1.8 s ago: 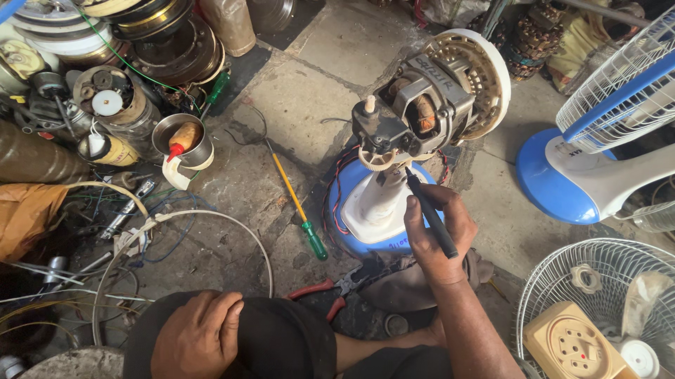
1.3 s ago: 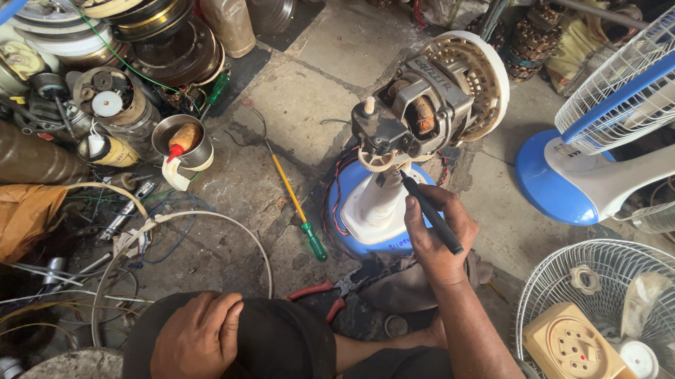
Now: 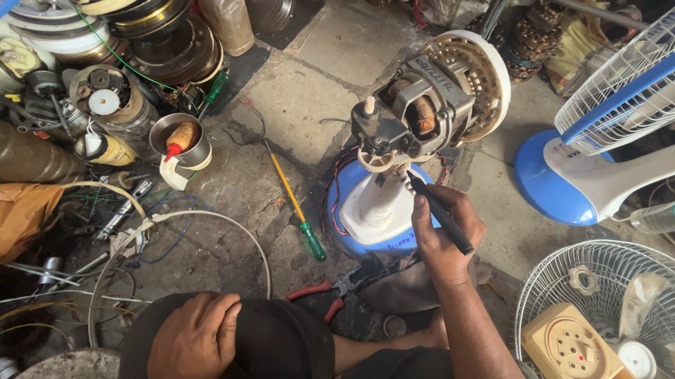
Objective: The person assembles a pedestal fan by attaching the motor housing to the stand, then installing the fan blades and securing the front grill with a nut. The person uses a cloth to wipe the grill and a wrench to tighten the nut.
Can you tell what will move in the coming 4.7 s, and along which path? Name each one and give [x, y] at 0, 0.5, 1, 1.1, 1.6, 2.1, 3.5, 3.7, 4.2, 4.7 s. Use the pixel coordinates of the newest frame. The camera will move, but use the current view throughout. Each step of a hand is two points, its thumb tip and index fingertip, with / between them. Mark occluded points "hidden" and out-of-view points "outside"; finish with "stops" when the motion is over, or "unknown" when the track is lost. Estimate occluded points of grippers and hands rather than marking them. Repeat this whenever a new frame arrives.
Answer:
black marker pen: [441, 214] [439, 210] [446, 214] [447, 210] [447, 208] [450, 207] [445, 212] [445, 210] [467, 214] [402, 294]
left hand: [237, 305]/[234, 297] [237, 305]/[234, 297] [237, 305]/[232, 298] [237, 306]/[232, 299] [237, 307]/[231, 298] [237, 308]/[233, 300] [235, 307]/[231, 299] [236, 307]/[232, 299] [236, 307]/[231, 299] [250, 312]/[247, 296]
right hand: [420, 198]/[433, 190] [417, 195]/[429, 189] [424, 195]/[437, 189] [426, 194]/[439, 187] [426, 193]/[437, 188] [427, 190]/[437, 186] [423, 197]/[432, 193] [422, 197]/[430, 195] [447, 194]/[456, 191] [376, 287]/[388, 277]

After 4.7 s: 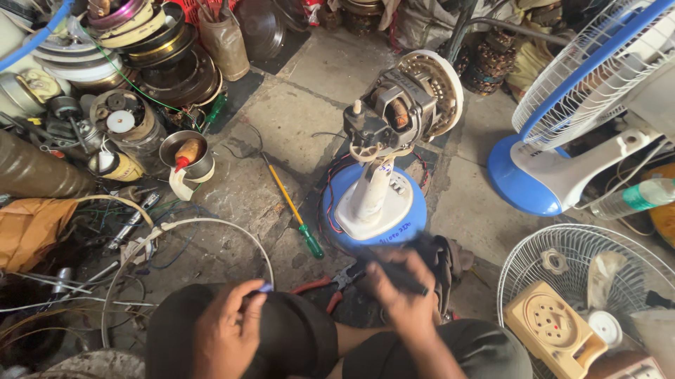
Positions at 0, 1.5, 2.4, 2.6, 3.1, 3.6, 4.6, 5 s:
black marker pen: [395, 272] outside outside outside hidden hidden hidden hidden
blue and white fan body without grill: [380, 163] [380, 163] [380, 163] [380, 163] [384, 175] [365, 187] [353, 181] [356, 181]
dark grey-brown cloth: [430, 268] [430, 268] [430, 268] [430, 268] [430, 268] [430, 268] [406, 224] [439, 213]
left hand: [262, 297]/[259, 284] [264, 309]/[319, 303] [296, 308]/[333, 310] [306, 318]/[318, 301] [292, 261]/[289, 248] [294, 261]/[291, 250] [352, 207]/[349, 183] [347, 193]/[357, 176]
right hand: [373, 267]/[383, 258] outside/[312, 376] outside/[313, 376] outside [354, 207]/[402, 192] [347, 220]/[366, 185] [354, 193]/[360, 154] [370, 192]/[383, 168]

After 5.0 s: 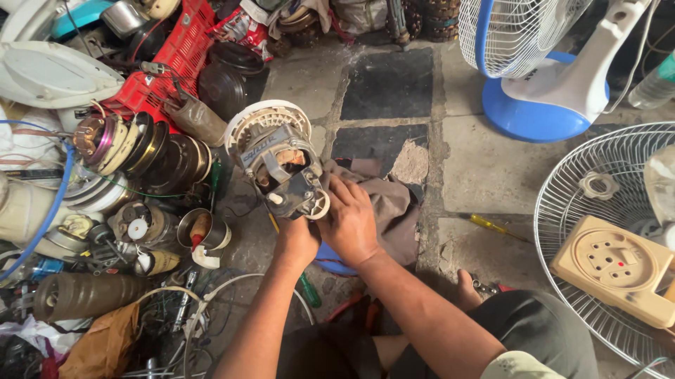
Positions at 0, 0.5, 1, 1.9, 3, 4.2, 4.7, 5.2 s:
blue and white fan body without grill: [311, 205] [316, 197] [305, 197] [321, 201] [319, 210] [326, 193] stops
dark grey-brown cloth: [382, 213] [379, 259] [324, 222] [347, 255] [332, 257] [364, 279] [393, 282] [371, 291]
white plastic motor cover: [663, 181] [663, 181] [663, 181] [663, 181] [663, 181] [663, 181] [610, 191] [551, 203]
left hand: [315, 216]/[315, 197] [320, 274]/[332, 268] [300, 233]/[301, 215] [328, 263]/[322, 242] [328, 251]/[302, 223] [343, 274]/[343, 251] [358, 296]/[363, 271] [343, 299]/[334, 283]
right hand: [320, 214]/[320, 187] [337, 295]/[332, 271] [333, 221]/[333, 186] [368, 221]/[362, 219] [346, 214]/[343, 204] outside unknown

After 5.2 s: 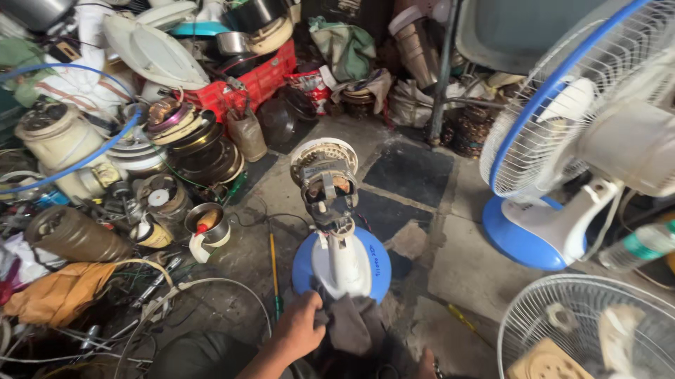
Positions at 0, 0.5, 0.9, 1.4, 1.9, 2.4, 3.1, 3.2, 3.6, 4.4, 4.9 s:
blue and white fan body without grill: [337, 232] [337, 232] [337, 232] [337, 232] [337, 232] [337, 232] [330, 227] [332, 225] [324, 239] [325, 259] [323, 256]
dark grey-brown cloth: [351, 321] [391, 300] [378, 315] [401, 372] [362, 274] [340, 352] stops
white plastic motor cover: [554, 326] [464, 288] [426, 319] [405, 301] [405, 315] [454, 367] [415, 345] [420, 332] [450, 242] [323, 201] [317, 200]
left hand: [321, 324]/[319, 305] [363, 311]/[366, 263] [364, 317]/[376, 283] [373, 361]/[394, 311] [351, 306]/[363, 300] [285, 250]/[284, 225] [335, 149]/[367, 155] [334, 149]/[365, 155] [268, 160]/[298, 156] [266, 170]/[302, 174] [267, 172]/[305, 175]

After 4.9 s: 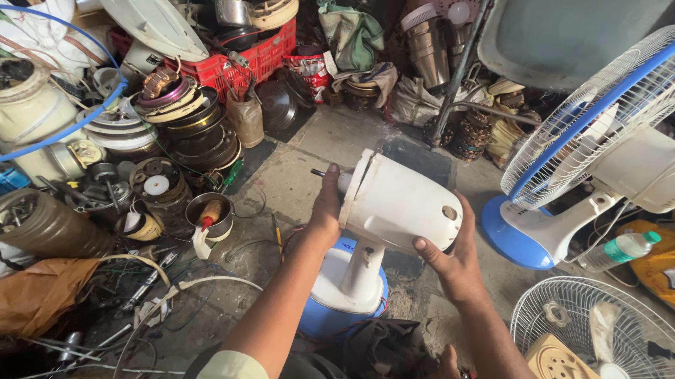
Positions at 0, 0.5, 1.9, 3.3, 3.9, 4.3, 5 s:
blue and white fan body without grill: [365, 256] [368, 266] [373, 358] [406, 314] [377, 323] [393, 290] [380, 277]
white plastic motor cover: [406, 205] [406, 212] [410, 313] [420, 356] [388, 290] [375, 228] [404, 217]
left hand: [331, 169]/[363, 174] [333, 171]/[364, 180] [340, 242]/[379, 237] [345, 279]/[382, 268] [360, 230]/[384, 225] [354, 211]/[371, 206] [338, 241]/[338, 205]
right hand: [417, 245]/[457, 196] [415, 261]/[454, 198] outside/[422, 262] outside/[412, 276] [488, 320]/[516, 240] [428, 284]/[469, 228] [430, 225]/[455, 195]

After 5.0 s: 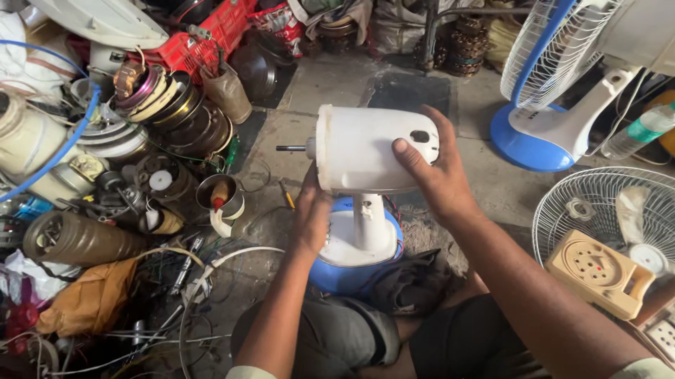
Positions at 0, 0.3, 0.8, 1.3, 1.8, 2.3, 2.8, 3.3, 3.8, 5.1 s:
blue and white fan body without grill: [366, 213] [360, 214] [362, 212] [359, 215] [406, 231] [463, 221] [457, 220] [452, 218] [443, 221] [436, 228]
white plastic motor cover: [380, 149] [375, 156] [381, 155] [377, 158] [551, 200] [621, 255] [605, 256] [608, 253] [608, 258] [598, 281]
left hand: [323, 191]/[316, 156] [339, 204]/[327, 200] [277, 154]/[298, 134] [306, 133]/[331, 124] [522, 196]/[485, 139] [654, 290]/[629, 206] [616, 280]/[600, 202] [617, 285]/[572, 202] [612, 288]/[540, 200] [517, 244]/[514, 246]
right hand: [399, 149]/[424, 113] [393, 151]/[413, 116] [551, 120]/[530, 96] [454, 98]/[431, 81] [547, 209]/[570, 158] outside/[627, 232] [645, 291]/[611, 232] [628, 282]/[587, 214] [612, 272]/[585, 226] [632, 310]/[601, 250]

